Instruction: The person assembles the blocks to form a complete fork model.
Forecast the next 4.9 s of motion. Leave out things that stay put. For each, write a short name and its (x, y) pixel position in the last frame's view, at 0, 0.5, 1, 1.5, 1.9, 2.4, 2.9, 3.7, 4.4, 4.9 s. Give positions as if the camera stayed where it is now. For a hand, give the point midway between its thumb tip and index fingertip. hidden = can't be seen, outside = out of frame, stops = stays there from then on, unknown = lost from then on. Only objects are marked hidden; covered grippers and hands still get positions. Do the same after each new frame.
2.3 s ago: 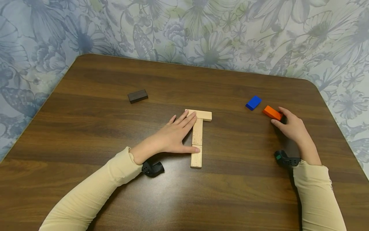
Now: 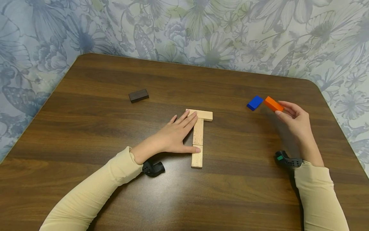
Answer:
orange block: (274, 105) (256, 104) (244, 104) (230, 100) (224, 100) (218, 106) (216, 103) (211, 104) stops
right hand: (271, 107) (257, 104) (244, 103) (230, 98) (225, 97) (219, 99) (216, 96) (206, 98) stops

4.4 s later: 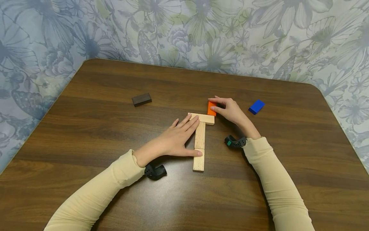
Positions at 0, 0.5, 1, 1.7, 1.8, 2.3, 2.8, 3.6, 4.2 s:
right hand: (205, 104) (206, 101) (228, 89) (258, 94) (259, 96) (255, 102) (253, 105) (252, 104) (256, 101)

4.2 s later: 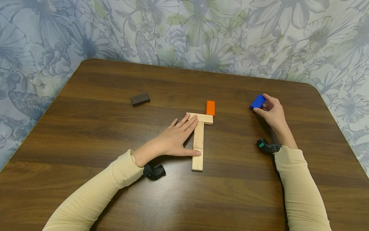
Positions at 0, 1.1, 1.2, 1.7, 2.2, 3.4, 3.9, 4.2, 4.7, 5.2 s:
blue block: (258, 103) (230, 95) (226, 95) (211, 95) (202, 97) (199, 104) (199, 105) (199, 106) stops
right hand: (254, 101) (227, 94) (222, 93) (210, 89) (200, 90) (196, 96) (197, 96) (196, 98) stops

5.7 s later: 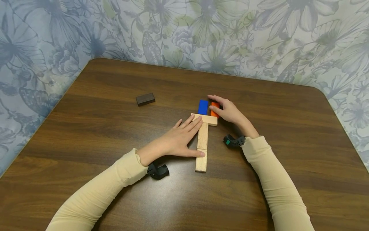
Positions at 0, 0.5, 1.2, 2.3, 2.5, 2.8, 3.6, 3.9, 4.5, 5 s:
right hand: (204, 102) (205, 100) (195, 117) (193, 125) stops

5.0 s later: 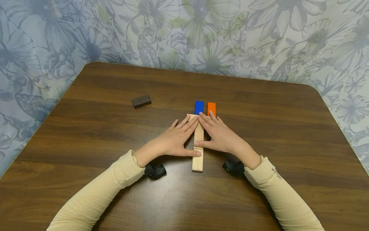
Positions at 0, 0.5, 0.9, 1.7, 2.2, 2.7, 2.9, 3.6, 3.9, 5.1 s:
dark brown block: (141, 102) (141, 102) (141, 102) (141, 102) (143, 103) (146, 105) (146, 106) (146, 107) (144, 103) (190, 103)

